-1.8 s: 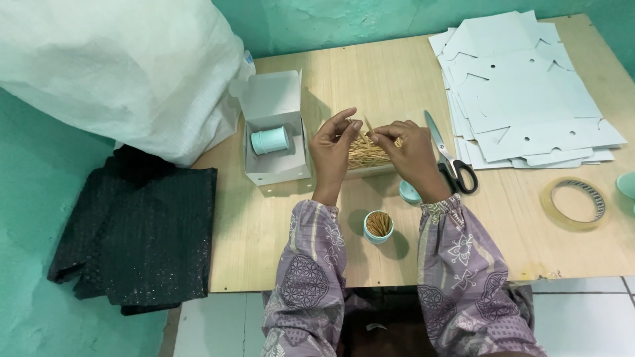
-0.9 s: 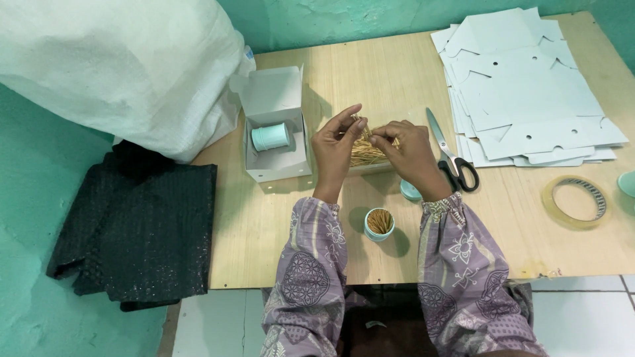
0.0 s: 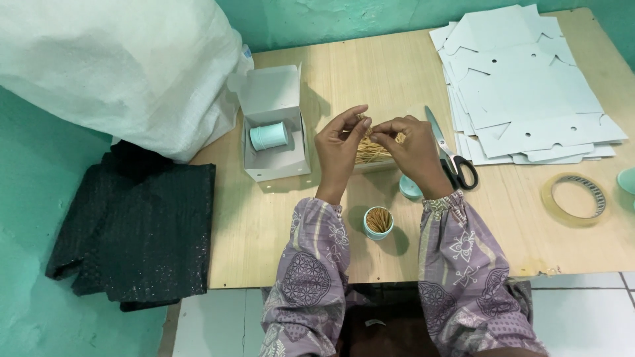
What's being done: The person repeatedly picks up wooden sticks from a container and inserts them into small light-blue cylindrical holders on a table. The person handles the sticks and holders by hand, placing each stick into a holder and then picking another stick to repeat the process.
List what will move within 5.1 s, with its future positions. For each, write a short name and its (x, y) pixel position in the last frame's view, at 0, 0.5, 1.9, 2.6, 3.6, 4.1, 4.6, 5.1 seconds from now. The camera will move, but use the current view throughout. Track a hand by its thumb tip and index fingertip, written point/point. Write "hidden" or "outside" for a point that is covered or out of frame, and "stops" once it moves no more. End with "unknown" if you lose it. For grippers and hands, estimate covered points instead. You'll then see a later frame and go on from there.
small bunch of wooden sticks: (365, 129) (364, 128) (367, 124) (367, 129) (372, 135) (388, 212) (393, 225) hidden
left hand: (370, 120)/(363, 105) (359, 117)/(351, 102) (366, 121)/(359, 102) (369, 126)/(367, 110) (378, 128)/(376, 114) (394, 202)/(398, 192) (388, 220)/(393, 215) (382, 203)/(387, 195)
right hand: (372, 135)/(371, 133) (369, 142)/(368, 134) (369, 133)/(366, 136) (370, 136)/(366, 137) (371, 140)/(372, 139) (385, 217)/(394, 215) (401, 217)/(399, 212) (403, 206)/(401, 199)

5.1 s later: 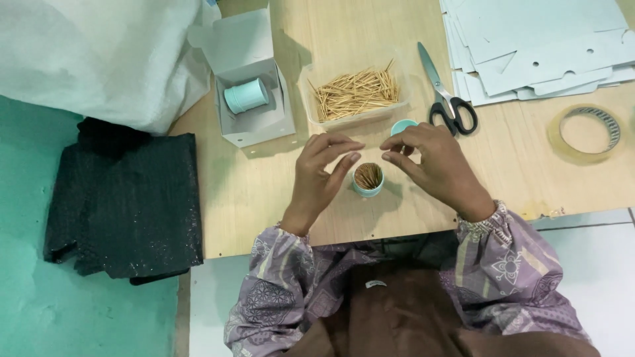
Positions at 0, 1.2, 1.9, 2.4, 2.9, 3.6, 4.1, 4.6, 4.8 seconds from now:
left hand: (359, 153)/(364, 144) (346, 75)/(343, 59) (350, 67)/(343, 55) (350, 68)/(344, 57) (347, 67)/(334, 44) (338, 66)/(325, 44) (346, 67)/(336, 45) stops
right hand: (384, 155)/(381, 147) (361, 77)/(366, 81) (360, 74)/(354, 73) (352, 79)/(355, 76) (350, 85)/(349, 82) (351, 90)/(348, 81) (350, 85)/(348, 78) (353, 77)/(350, 79) (352, 77)/(351, 79)

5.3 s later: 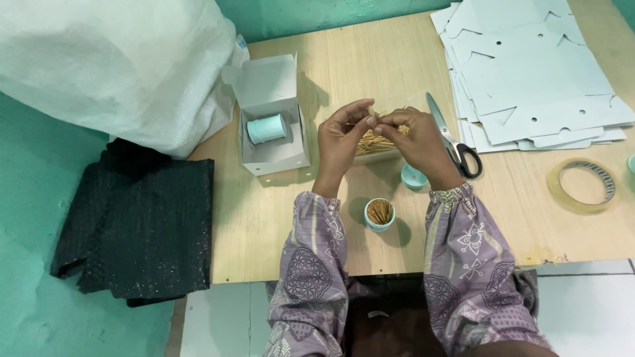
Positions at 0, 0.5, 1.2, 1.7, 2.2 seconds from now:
small bunch of wooden sticks: (372, 117) (372, 126) (390, 211) (391, 211) hidden
left hand: (376, 118)/(370, 99) (377, 117)/(372, 103) (396, 204)/(398, 194) (385, 207)/(390, 202) (370, 147)/(370, 144)
right hand: (374, 126)/(372, 128) (370, 133)/(372, 134) (389, 212)/(393, 209) (395, 202)/(391, 197) (394, 154)/(395, 149)

